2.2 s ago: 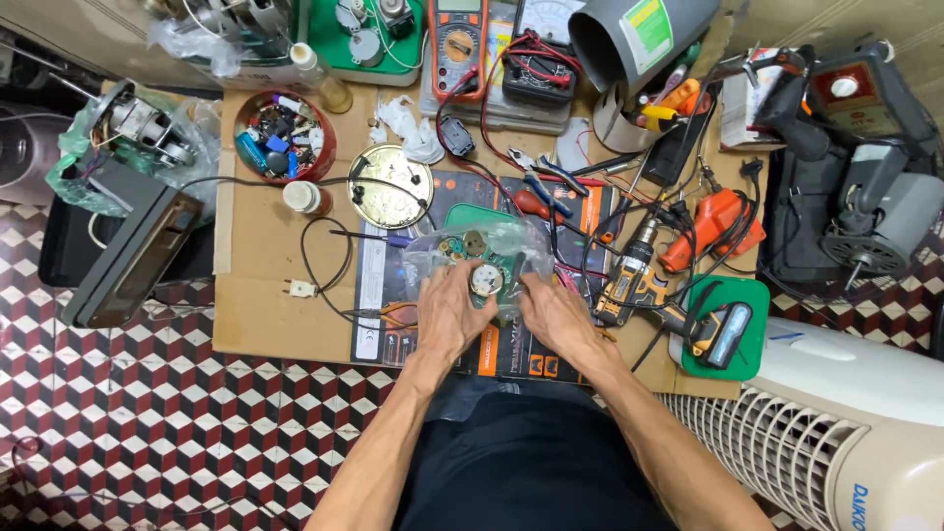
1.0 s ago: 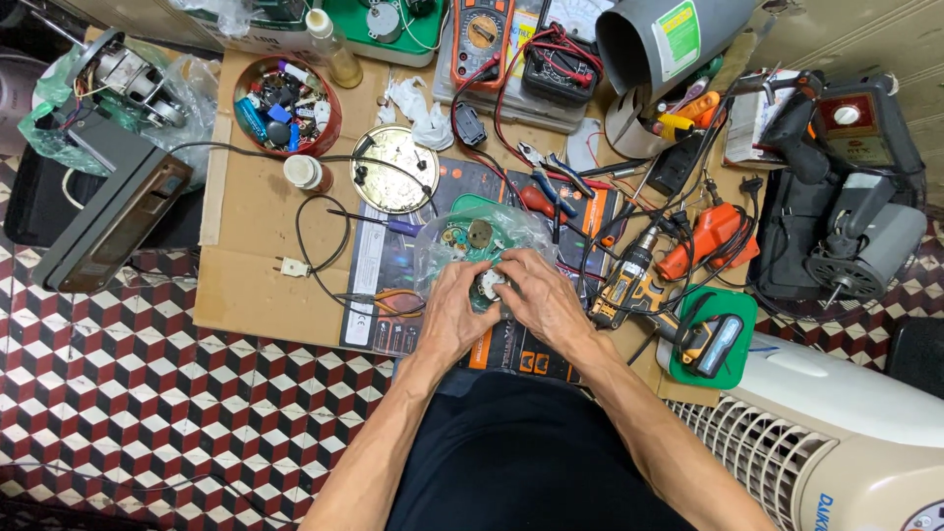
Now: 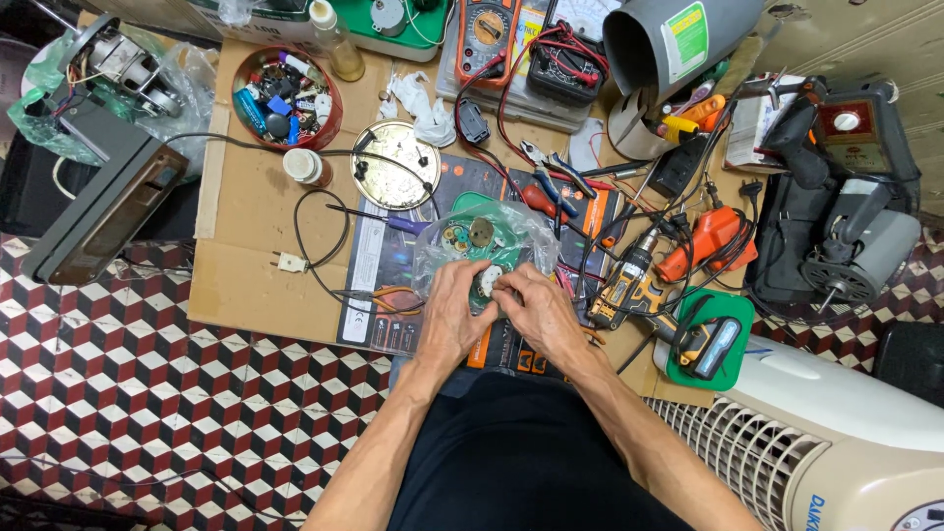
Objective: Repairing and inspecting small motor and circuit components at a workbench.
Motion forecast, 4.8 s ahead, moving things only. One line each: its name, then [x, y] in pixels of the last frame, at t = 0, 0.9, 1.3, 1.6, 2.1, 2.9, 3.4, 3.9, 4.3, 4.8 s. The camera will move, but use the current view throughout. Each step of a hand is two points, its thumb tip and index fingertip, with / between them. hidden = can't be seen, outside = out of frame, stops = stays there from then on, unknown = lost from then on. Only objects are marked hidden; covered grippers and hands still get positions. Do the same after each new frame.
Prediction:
left hand: [494, 305]/[484, 261] [495, 294]/[475, 254] [495, 287]/[467, 253] [495, 289]/[469, 252] [496, 295]/[480, 251] [492, 300]/[475, 257] stops
right hand: [497, 295]/[497, 288] [501, 289]/[498, 282] [504, 287]/[500, 278] [501, 288]/[502, 277] [494, 282]/[502, 282] [497, 284]/[502, 283] [504, 273]/[508, 280] [492, 280]/[489, 280] [495, 282]/[491, 283] [497, 274]/[494, 283]

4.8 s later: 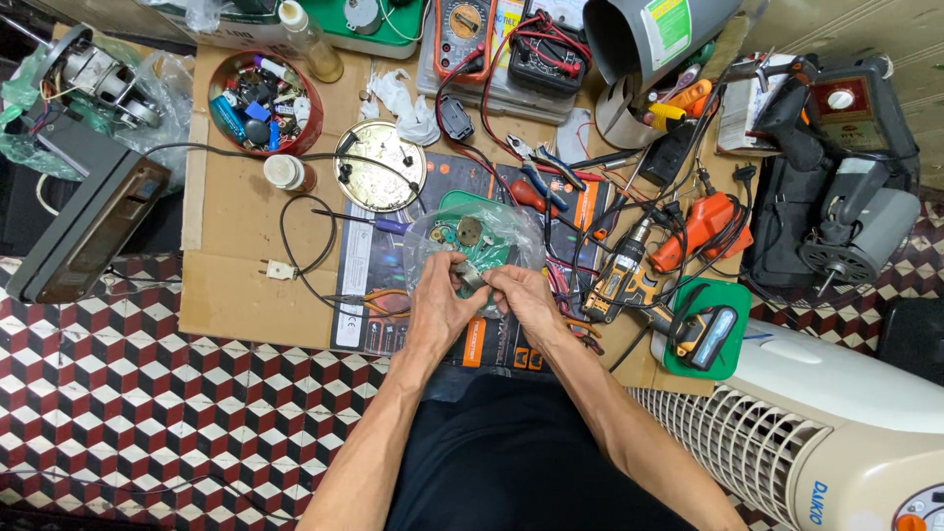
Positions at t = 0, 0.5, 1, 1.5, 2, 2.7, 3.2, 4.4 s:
left hand: [484, 290]/[458, 257] [479, 292]/[463, 248] [484, 299]/[472, 257] [483, 297]/[469, 256] [477, 296]/[465, 255] [477, 297]/[468, 255] [465, 298]/[459, 251] [474, 311]/[472, 268]
right hand: [487, 275]/[484, 284] [499, 270]/[492, 281] [482, 278]/[480, 285] [485, 273]/[485, 283] [491, 275]/[486, 281] [490, 275]/[489, 263] [480, 280]/[482, 265] [487, 295]/[482, 272]

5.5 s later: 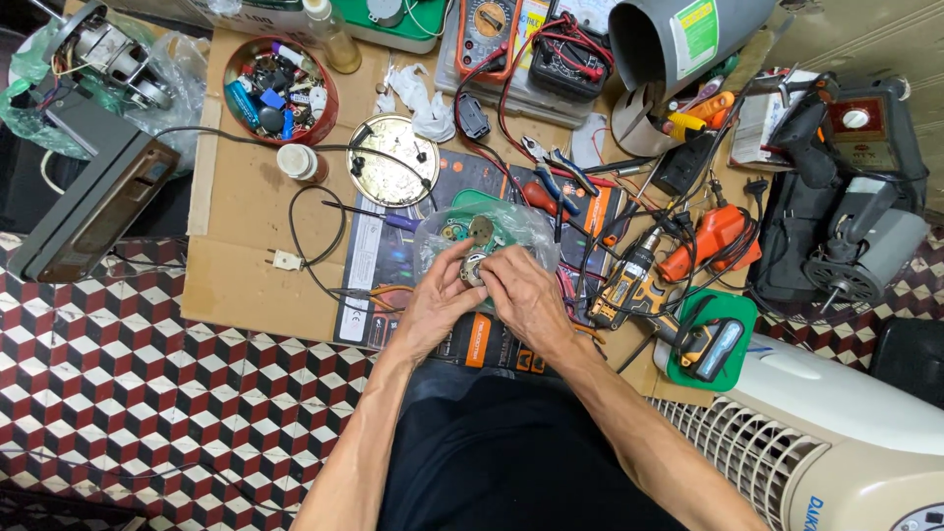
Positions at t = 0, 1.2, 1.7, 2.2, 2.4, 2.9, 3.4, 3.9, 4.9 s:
round motor housing with shiny white face: [475, 268] [459, 274] stops
left hand: [482, 292]/[473, 242] [468, 294]/[456, 245] stops
right hand: [486, 275]/[486, 265] [518, 272]/[505, 272] [515, 274]/[508, 273] [517, 275]/[508, 268] [519, 273]/[505, 268] [519, 276]/[507, 271] [512, 282]/[504, 274] [509, 286]/[500, 277] [509, 276]/[506, 264]

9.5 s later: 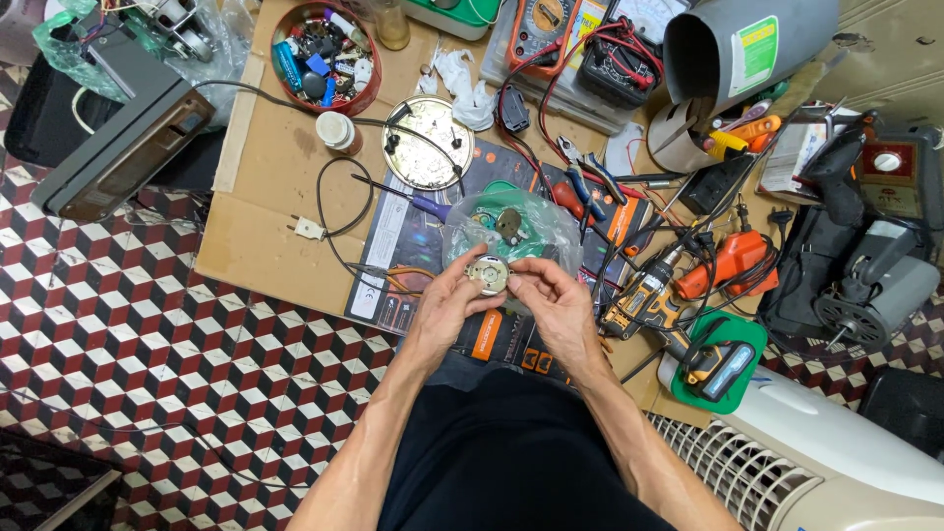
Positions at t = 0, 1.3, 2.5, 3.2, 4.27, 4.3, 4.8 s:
round motor housing with shiny white face: [488, 276] [500, 268] [476, 269] [469, 251] [481, 235] stops
round metal gearbox housing with gears: [484, 220] [484, 220] [465, 221] [498, 235] [496, 257] stops
left hand: [479, 280]/[483, 247] [489, 280]/[491, 252] [455, 271]/[469, 243] [456, 252]/[456, 227] [481, 245]/[497, 232] stops
right hand: [514, 282]/[512, 266] [529, 273]/[523, 266] [477, 250]/[475, 203] [517, 233]/[510, 217] [503, 258]/[507, 242] [502, 258]/[507, 242] [504, 260]/[509, 249]

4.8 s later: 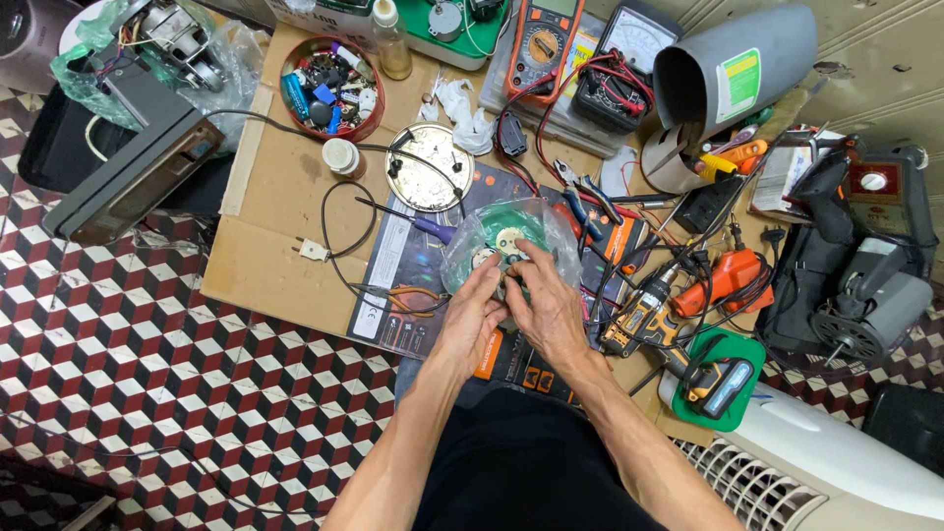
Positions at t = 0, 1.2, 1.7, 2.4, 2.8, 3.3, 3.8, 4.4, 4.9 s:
round metal gearbox housing with gears: [500, 285] [497, 283] [496, 282] [489, 276] [493, 276] [493, 275] [493, 272] [477, 266] [481, 273]
small brass-coloured gear: hidden hidden hidden hidden hidden hidden hidden [509, 273] [538, 236]
left hand: [493, 272]/[501, 255] [483, 275]/[497, 263] [477, 276]/[492, 269] [469, 269]/[487, 259] [475, 275]/[488, 260] [474, 272]/[487, 257] [474, 270]/[487, 253] [455, 258]/[474, 254] [459, 261]/[481, 257]

